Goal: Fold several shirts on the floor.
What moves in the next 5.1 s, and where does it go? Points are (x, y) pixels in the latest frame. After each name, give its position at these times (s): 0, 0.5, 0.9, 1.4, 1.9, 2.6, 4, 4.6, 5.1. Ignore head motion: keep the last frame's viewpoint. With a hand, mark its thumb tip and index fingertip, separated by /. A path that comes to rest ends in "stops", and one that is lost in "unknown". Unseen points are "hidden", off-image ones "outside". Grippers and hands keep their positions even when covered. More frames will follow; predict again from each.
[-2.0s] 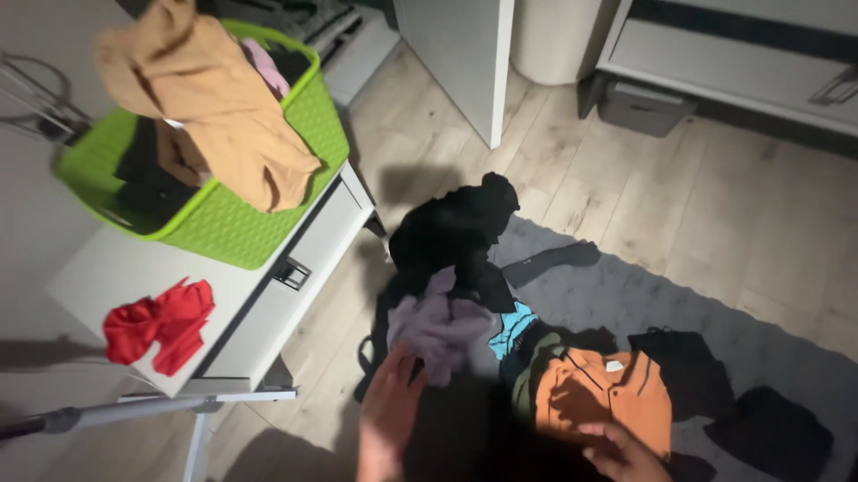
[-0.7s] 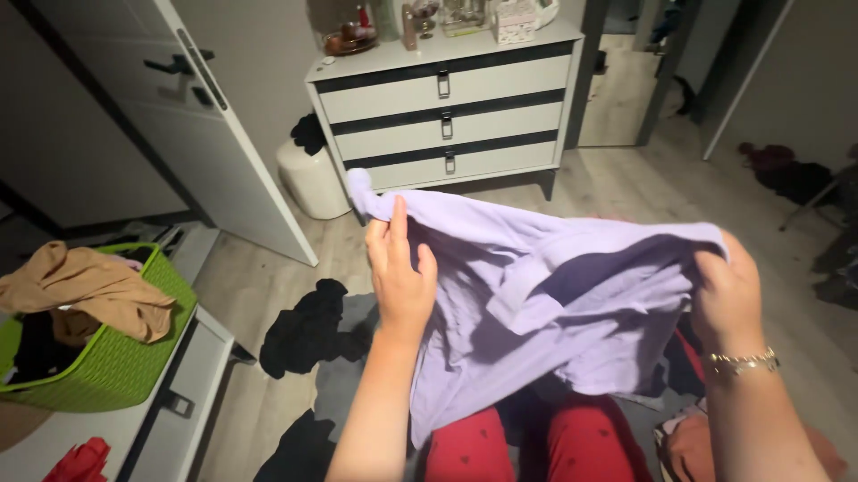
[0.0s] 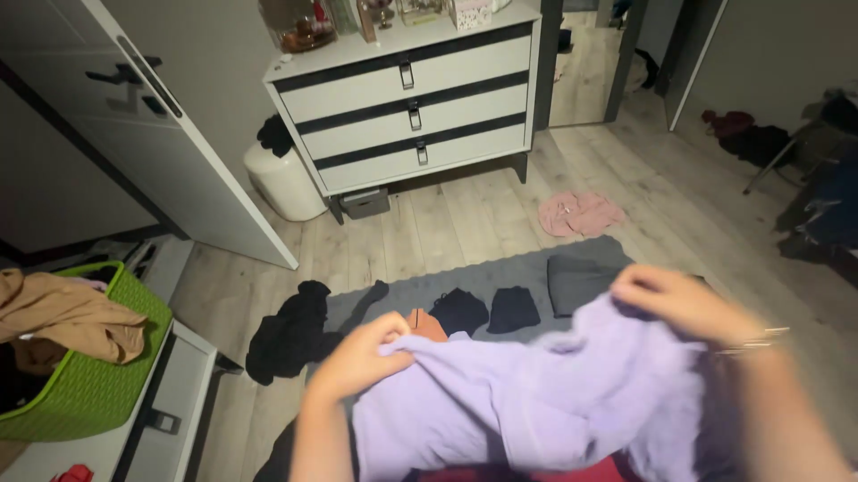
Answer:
lavender polo shirt: (536, 399) (506, 415) (514, 423) (515, 425) (511, 421) (519, 224) (543, 217) (538, 406) (510, 396)
left hand: (409, 364)/(399, 350) (441, 378)/(448, 363) (452, 371)/(447, 365) (454, 380)/(449, 372) (461, 398)/(459, 381) (360, 177)/(365, 157) (399, 174)/(405, 165) (444, 344)/(452, 325) (463, 424)/(456, 390)
right hand: (616, 298)/(623, 303) (571, 391)/(561, 367) (582, 396)/(596, 392) (580, 374)/(577, 380) (572, 366)/(576, 359) (679, 138)/(678, 122) (678, 165)/(615, 139) (599, 330)/(562, 322) (564, 416)/(570, 381)

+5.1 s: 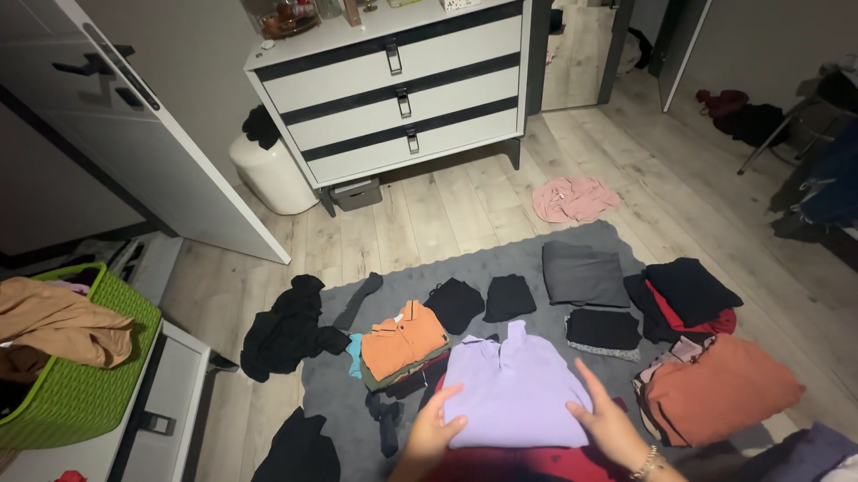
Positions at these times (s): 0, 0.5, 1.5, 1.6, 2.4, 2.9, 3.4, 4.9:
lavender polo shirt: (512, 392) (512, 408) (509, 297) (512, 283) (511, 384) (510, 363) (398, 292) (408, 299)
left hand: (465, 423)/(457, 388) (489, 396)/(477, 367) (462, 313)/(453, 280) (463, 322)/(447, 276) (462, 380)/(471, 379) (459, 363)/(442, 331) (366, 320)/(370, 305) (404, 327)/(392, 310)
right hand: (567, 411)/(572, 375) (540, 406)/(540, 379) (564, 307)/(555, 288) (570, 319)/(556, 292) (559, 371)/(549, 373) (552, 365)/(559, 341) (433, 279)/(424, 275) (408, 328)/(405, 308)

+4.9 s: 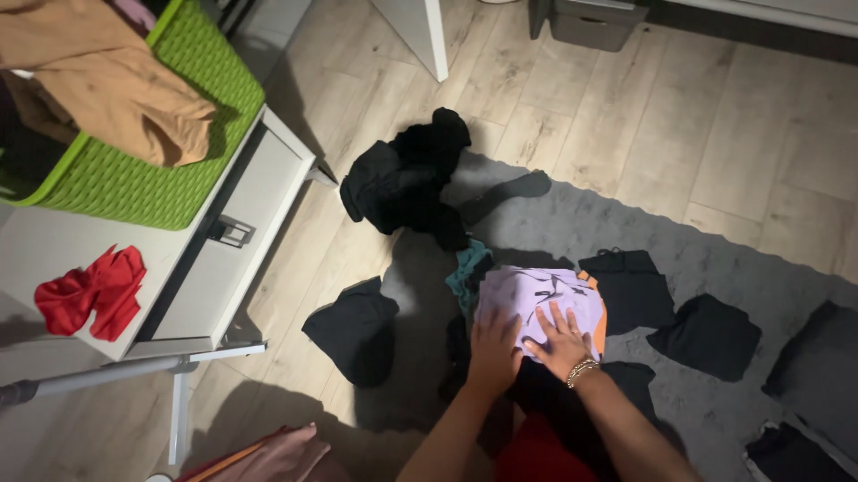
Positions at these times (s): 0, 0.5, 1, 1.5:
left hand: (522, 350)/(521, 319) (497, 327)/(489, 305) (481, 297)/(476, 292) (454, 279)/(455, 270)
right hand: (524, 344)/(536, 308) (537, 339)/(550, 299) (545, 347)/(550, 302) (548, 353)/(550, 308)

